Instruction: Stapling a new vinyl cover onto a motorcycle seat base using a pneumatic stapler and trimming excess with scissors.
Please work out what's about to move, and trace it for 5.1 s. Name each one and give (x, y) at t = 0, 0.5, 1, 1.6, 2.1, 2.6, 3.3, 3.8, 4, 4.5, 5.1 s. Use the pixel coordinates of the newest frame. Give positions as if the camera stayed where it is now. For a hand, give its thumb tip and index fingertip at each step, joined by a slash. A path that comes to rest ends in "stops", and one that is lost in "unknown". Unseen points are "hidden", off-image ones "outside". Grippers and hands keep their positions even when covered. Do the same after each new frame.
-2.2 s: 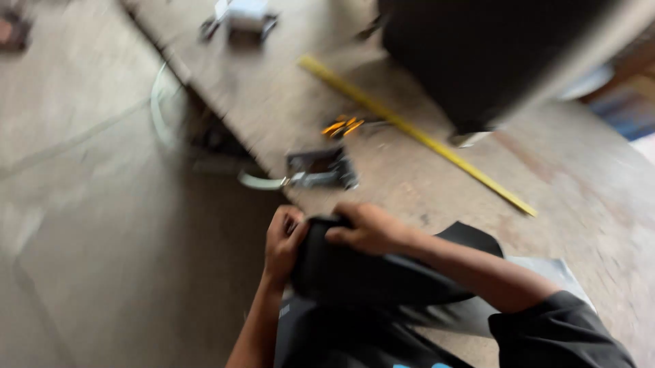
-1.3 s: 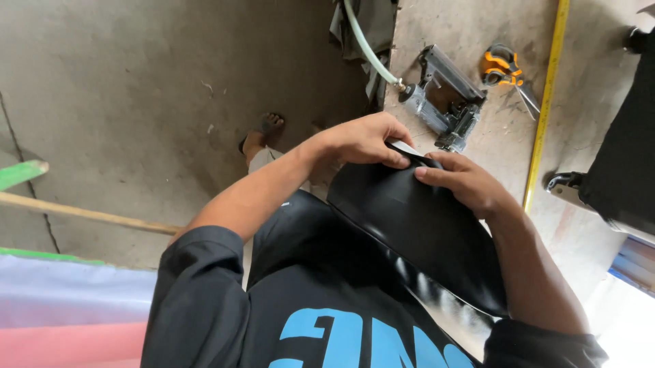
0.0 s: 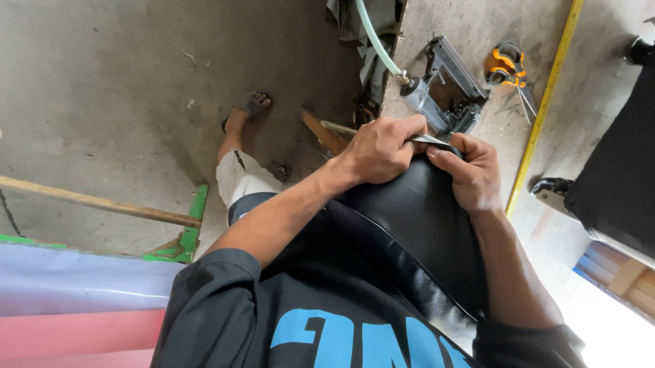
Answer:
motorcycle seat with black vinyl cover: (422, 230) (418, 224) (410, 227) (410, 211) (417, 218) (414, 228) (429, 239) outside outside (493, 358) (426, 289)
left hand: (421, 140)/(419, 142) (428, 137)/(428, 146) (421, 162)/(418, 162) (402, 127)/(411, 130) (414, 153)/(417, 145) (421, 147)/(413, 160) (355, 249)/(343, 198) (476, 318)/(469, 275) (470, 329)/(431, 331) (462, 263)/(430, 302) (392, 150)/(388, 149)
right hand: (429, 151)/(450, 168) (437, 148)/(454, 166) (408, 146)/(395, 169) (418, 162)/(428, 174) (423, 169)/(430, 191) (422, 185)/(428, 194) (472, 211)/(466, 207) outside outside (523, 362)/outside (444, 188)/(431, 199)

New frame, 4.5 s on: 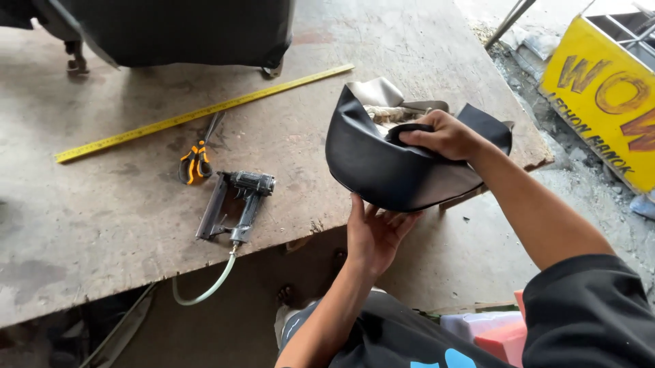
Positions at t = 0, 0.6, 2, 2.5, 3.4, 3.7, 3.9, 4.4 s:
motorcycle seat with black vinyl cover: (409, 153) (390, 150) (382, 187) (378, 188) (377, 188) (376, 187) (387, 175) (392, 139)
pneumatic stapler: (235, 206) (235, 206) (299, 185) (302, 181) (298, 177) (295, 178) (301, 167) (213, 180)
left hand: (354, 190)/(390, 190) (295, 213)/(295, 212) (306, 191)/(301, 190) (309, 190)/(305, 190) (305, 180)/(299, 182) (302, 181)/(294, 182) (312, 174)/(300, 175) (216, 194)/(210, 174)
right hand: (403, 141)/(421, 156) (309, 184)/(320, 188) (299, 190)/(310, 201) (307, 197)/(311, 199) (316, 207)/(317, 200) (314, 212)/(315, 203) (314, 205)/(319, 197) (308, 215)/(312, 195)

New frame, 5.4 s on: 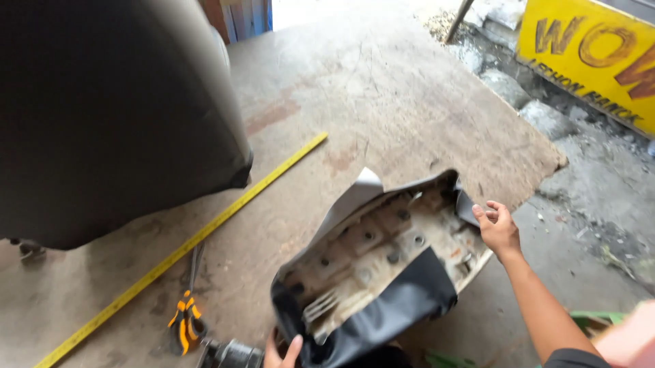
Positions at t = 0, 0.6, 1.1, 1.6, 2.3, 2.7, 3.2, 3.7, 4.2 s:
motorcycle seat with black vinyl cover: (379, 266) (372, 235) (416, 200) (378, 216) (380, 243) (400, 247) (461, 237) (440, 262) (387, 258)
right hand: (476, 208)/(487, 207) (448, 169)/(439, 190) (520, 106)/(494, 97) (409, 149)/(432, 142) (413, 321)/(400, 334) (455, 286)/(428, 302) (516, 263)/(506, 268) (484, 309)/(486, 323) outside

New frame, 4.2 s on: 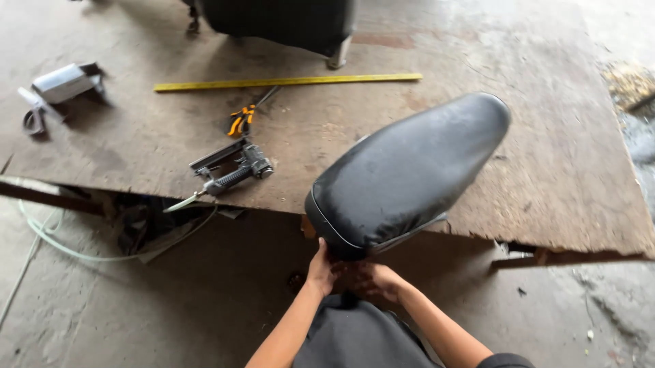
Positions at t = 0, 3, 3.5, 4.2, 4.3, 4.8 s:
motorcycle seat with black vinyl cover: (407, 174) (352, 242) (376, 240) (368, 229) (370, 225) (368, 201)
left hand: (322, 235)/(330, 242) (258, 211)/(273, 211) (326, 192)/(330, 191) (329, 177)/(330, 177) (330, 174)/(331, 175) (340, 169)/(356, 161)
right hand: (357, 282)/(353, 267) (430, 266)/(426, 233) (421, 232)/(415, 224) (422, 226)/(413, 230) (427, 223)/(415, 228) (381, 155)/(366, 158)

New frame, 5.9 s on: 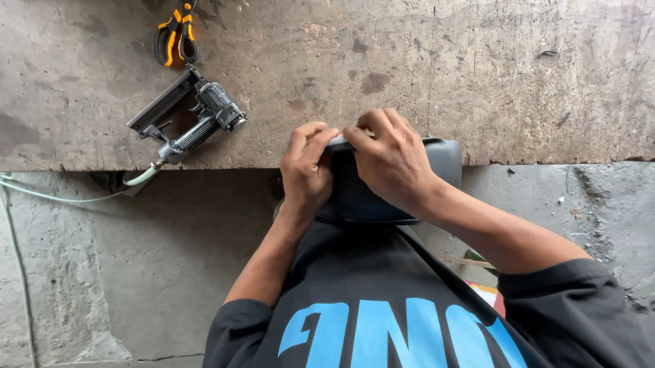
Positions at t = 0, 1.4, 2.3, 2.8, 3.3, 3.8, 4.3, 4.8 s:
motorcycle seat with black vinyl cover: (379, 189) (378, 172) (373, 160) (387, 169) (380, 167) (397, 147) (393, 139) (389, 151)
left hand: (322, 144)/(338, 130) (327, 108)/(337, 108) (327, 102)/(333, 106) (343, 113)/(348, 118) (345, 115)/(344, 120) (330, 99)/(331, 101) (358, 105)/(356, 109) (366, 92)/(346, 121)
right hand: (362, 148)/(351, 135) (454, 119)/(439, 113) (401, 157)/(404, 119) (349, 138)/(356, 119) (345, 114)/(356, 135) (336, 114)/(368, 123) (342, 104)/(375, 117) (344, 118)/(374, 123)

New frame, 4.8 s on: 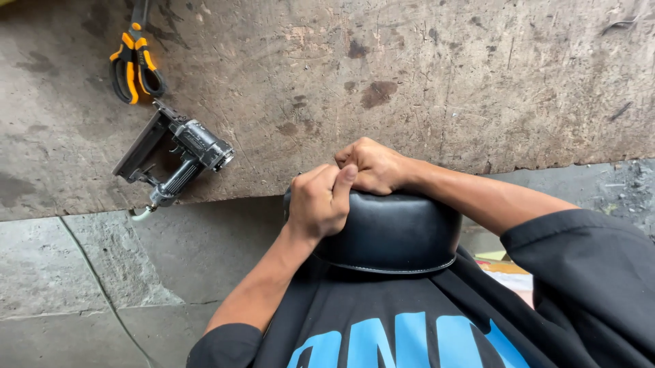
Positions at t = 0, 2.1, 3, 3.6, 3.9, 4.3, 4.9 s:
motorcycle seat with black vinyl cover: (384, 230) (410, 337) outside outside outside outside outside
left hand: (354, 169)/(334, 194) outside/(294, 367) outside outside outside outside outside
right hand: (334, 179)/(369, 178) (357, 265)/(382, 290) outside outside outside outside (528, 359)/outside

